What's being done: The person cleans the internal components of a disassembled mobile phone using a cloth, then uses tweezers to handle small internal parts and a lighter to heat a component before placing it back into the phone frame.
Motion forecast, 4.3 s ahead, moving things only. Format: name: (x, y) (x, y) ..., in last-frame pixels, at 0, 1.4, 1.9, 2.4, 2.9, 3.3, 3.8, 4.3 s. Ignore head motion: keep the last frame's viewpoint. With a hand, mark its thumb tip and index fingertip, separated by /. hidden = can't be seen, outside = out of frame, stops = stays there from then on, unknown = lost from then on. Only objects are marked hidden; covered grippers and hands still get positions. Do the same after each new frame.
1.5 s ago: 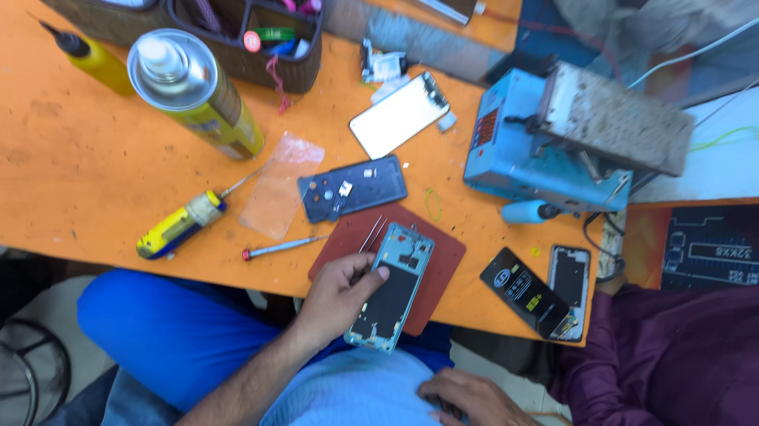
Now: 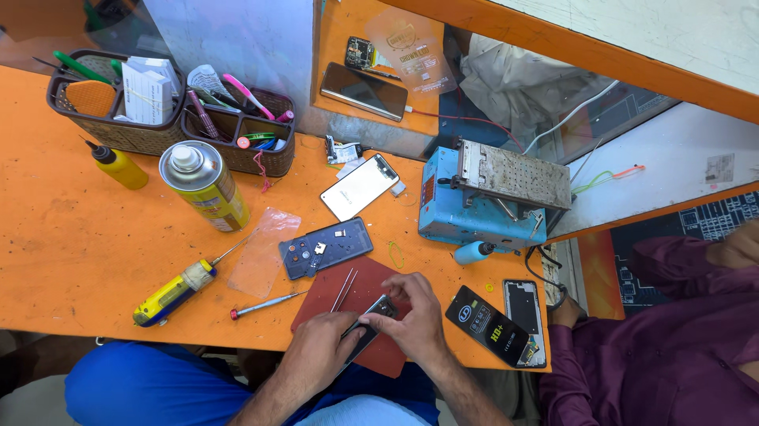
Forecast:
light blue phone frame: (365, 328) (374, 321) (378, 313) (380, 313) (379, 314) (379, 314) (378, 314) (384, 319)
left hand: (359, 334)/(358, 326) (372, 329)/(366, 319) (372, 329)/(367, 317) (373, 331)/(369, 315) (373, 332)/(368, 316) (372, 332)/(367, 317) (372, 333)/(367, 318) (379, 336)/(373, 324)
right hand: (361, 320)/(386, 287) (394, 301)/(391, 290) (391, 310)/(395, 294) (398, 307)/(398, 296) stops

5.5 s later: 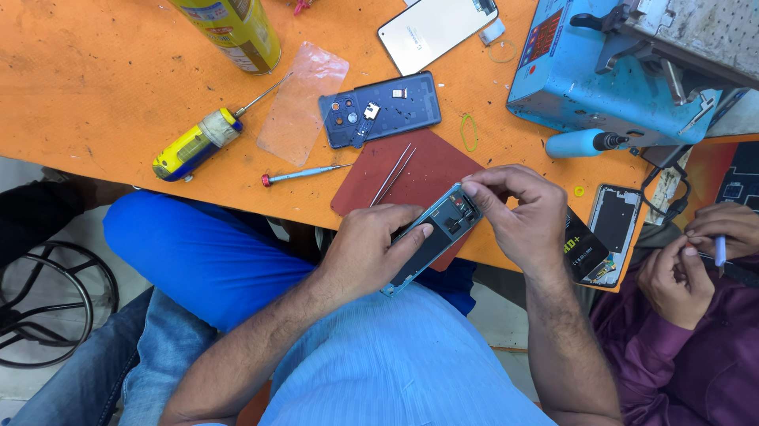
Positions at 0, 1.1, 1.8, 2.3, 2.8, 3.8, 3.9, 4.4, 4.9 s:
light blue phone frame: (429, 240) (435, 220) (440, 233) (428, 242) (430, 231) stops
metal tweezers: (393, 175) (393, 175) (393, 175) (393, 175) (398, 173) (386, 204) (384, 198) (390, 176) (391, 183)
left hand: (425, 231)/(429, 218) (432, 232)/(424, 211) (435, 227)/(432, 209) (423, 215)/(436, 202) (378, 211)/(376, 193) (414, 207)/(410, 202) (415, 203)/(411, 198) (418, 194)/(416, 189) (419, 198)/(417, 195)
right hand: (468, 184)/(472, 177) (454, 202)/(462, 196) (463, 207)/(461, 199) (436, 252)/(421, 237) (433, 244)/(422, 229) (443, 241)/(425, 235) stops

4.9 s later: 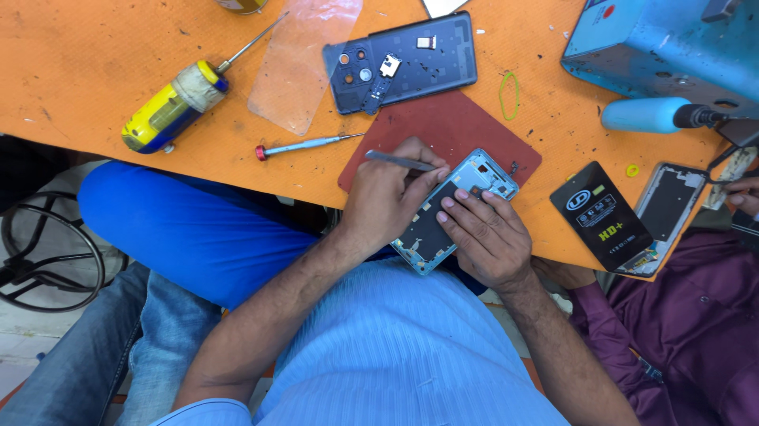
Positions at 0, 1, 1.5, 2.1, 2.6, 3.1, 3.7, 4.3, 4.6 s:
light blue phone frame: (452, 212) (455, 212) (455, 212) (453, 213) (434, 244) (443, 253) (463, 239) (443, 246) (441, 246)
metal tweezers: (404, 162) (419, 170) (432, 183) (408, 148) (338, 214) (333, 219) (335, 218) (363, 239) (380, 249)
left hand: (437, 174)/(435, 169) (447, 172)/(445, 167) (459, 171)/(454, 163) (460, 148)/(457, 141) (379, 191)/(377, 181) (381, 195)/(375, 188) (378, 195)/(370, 181) (396, 210)/(392, 200) (397, 220)/(399, 200)
right hand: (459, 222)/(440, 214) (460, 223)/(443, 215) (462, 222)/(443, 215) (461, 222)/(443, 215) (449, 242)/(431, 245) (451, 274)/(443, 255) (459, 255)/(456, 235) (435, 260)/(432, 245) (434, 259)/(431, 246)

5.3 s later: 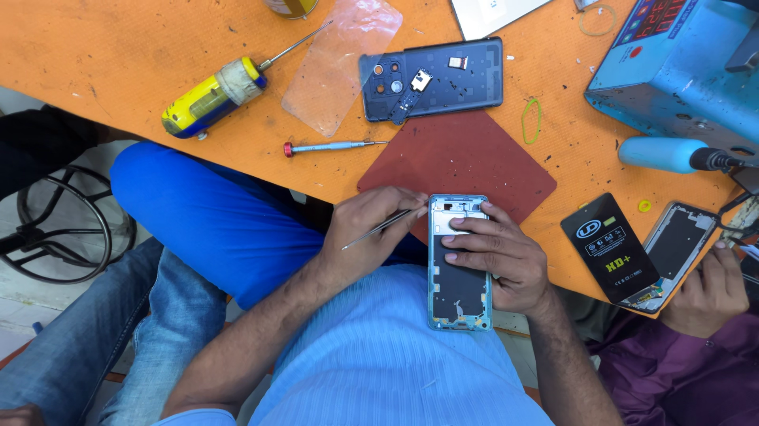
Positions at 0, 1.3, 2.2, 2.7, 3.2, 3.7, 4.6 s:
light blue phone frame: (459, 263) (460, 265) (459, 267) (459, 266) (459, 265) (461, 265) (478, 259)
metal tweezers: (381, 227) (370, 200) (371, 196) (375, 190) (387, 197) (400, 198) (368, 252)
left hand: (420, 211)/(415, 205) (415, 208)/(409, 205) (417, 205)/(410, 203) (416, 202)/(408, 200) (422, 205)/(414, 200) (426, 205)/(425, 199) (401, 228)/(397, 218)
right hand: (448, 276)/(449, 260) (449, 278)/(450, 262) (448, 280)/(449, 265) (448, 279)/(449, 263) (448, 278)/(449, 263) (450, 277)/(451, 263) (469, 272)/(471, 251)

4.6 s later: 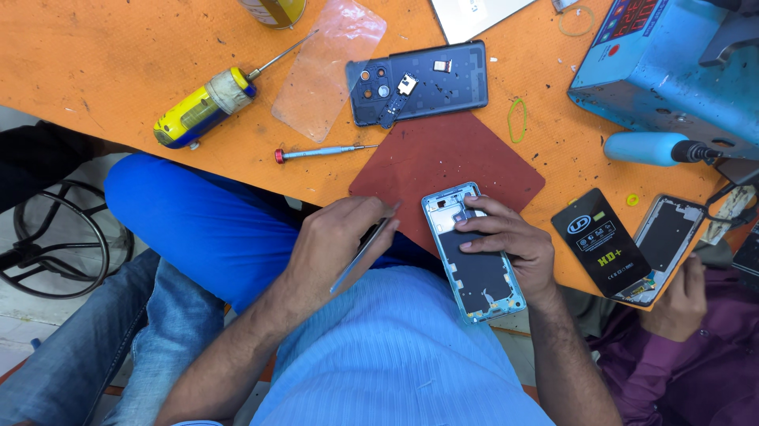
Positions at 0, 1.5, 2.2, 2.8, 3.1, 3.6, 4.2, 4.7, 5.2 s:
light blue phone frame: (472, 253) (463, 202) (466, 211) (466, 211) (465, 212) (465, 210) (468, 209) stops
metal tweezers: (362, 251) (450, 215) (346, 251) (352, 265) (369, 274) (355, 252) (348, 242) (361, 240) (372, 252)
left hand: (393, 225)/(389, 216) (459, 273)/(459, 231) (383, 233)/(386, 217) (385, 239)/(382, 228) (394, 245)/(391, 229) (388, 232)/(386, 221) (388, 227)/(391, 217) (405, 222)/(406, 210) (405, 227)/(401, 212)
right hand: (463, 266)/(464, 246) (466, 220)/(460, 207) (462, 221)/(446, 211) (460, 221)/(445, 212) (457, 221)/(444, 213) (461, 221)/(446, 212) stops

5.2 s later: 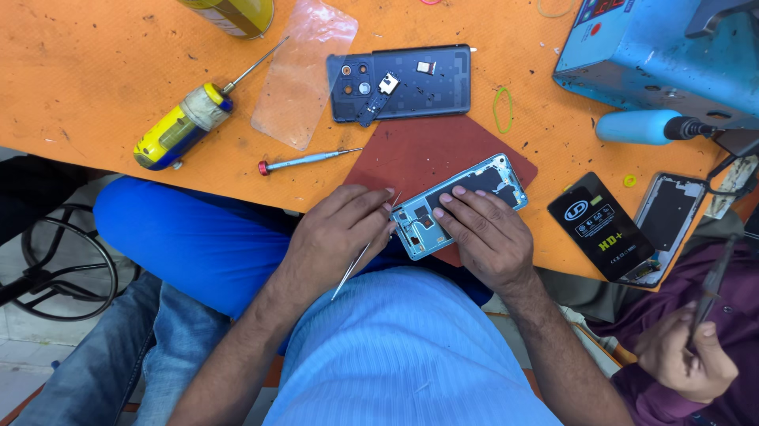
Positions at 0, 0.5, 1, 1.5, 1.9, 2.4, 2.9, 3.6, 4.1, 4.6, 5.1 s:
metal tweezers: (359, 254) (330, 237) (329, 230) (331, 226) (328, 224) (331, 218) (329, 210) (336, 201) (340, 211) (331, 212) (340, 214)
left hand: (391, 227)/(386, 212) (375, 223)/(369, 220) (372, 218)/(365, 219) (376, 215)/(369, 216) (369, 219)/(363, 214) (377, 215)/(368, 212) (380, 213)/(364, 209) (378, 212)/(366, 202) (390, 210)/(381, 206) (382, 213)/(371, 208) (382, 214)/(375, 211)

